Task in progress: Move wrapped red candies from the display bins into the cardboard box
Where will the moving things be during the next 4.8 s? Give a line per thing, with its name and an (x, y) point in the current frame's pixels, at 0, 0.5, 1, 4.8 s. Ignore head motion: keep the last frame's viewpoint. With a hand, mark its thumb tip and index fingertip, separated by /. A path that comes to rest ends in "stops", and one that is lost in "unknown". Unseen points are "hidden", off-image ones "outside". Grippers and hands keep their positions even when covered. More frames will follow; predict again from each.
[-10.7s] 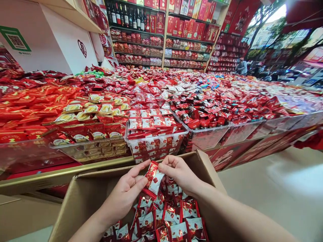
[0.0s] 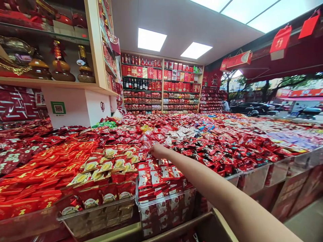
right hand: (149, 155)/(150, 155) (159, 159)/(160, 159) (160, 204)/(154, 199) outside

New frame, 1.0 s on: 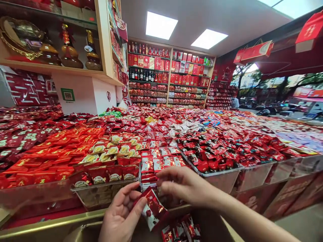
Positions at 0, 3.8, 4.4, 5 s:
left hand: (146, 197)/(139, 184) (138, 197)/(138, 191) (168, 228)/(168, 211) (166, 226)/(169, 213)
right hand: (160, 185)/(155, 181) outside (175, 207)/(178, 217) (178, 214)/(177, 212)

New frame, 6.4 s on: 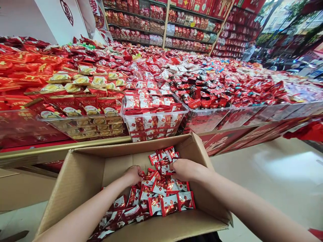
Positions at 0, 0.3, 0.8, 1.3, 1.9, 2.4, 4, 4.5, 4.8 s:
red and white wrapped candy: hidden hidden hidden hidden hidden hidden (156, 161) (159, 72) (158, 79)
left hand: (143, 176)/(142, 175) (140, 172)/(140, 168) (145, 178)/(143, 178) (156, 164)/(158, 163) (141, 172)/(141, 170) (143, 188)/(141, 187) (152, 165)/(152, 157) (121, 135)/(123, 137) (121, 135)/(123, 138)
right hand: (175, 178)/(174, 174) (175, 177)/(174, 173) (174, 177)/(173, 173) (161, 155)/(162, 163) (164, 170)/(170, 175) (172, 179)/(173, 176) (160, 173)/(162, 164) (160, 75)/(161, 76) (156, 82)/(159, 80)

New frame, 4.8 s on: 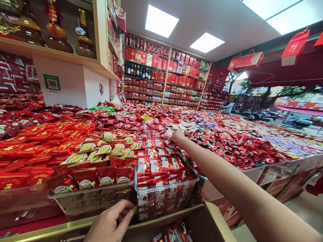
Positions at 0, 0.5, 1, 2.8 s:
left hand: (134, 209)/(135, 213) (134, 212)/(134, 215) (134, 211)/(135, 213) outside/(137, 233)
right hand: (167, 140)/(169, 138) (168, 141)/(170, 139) (170, 149)/(172, 148) outside

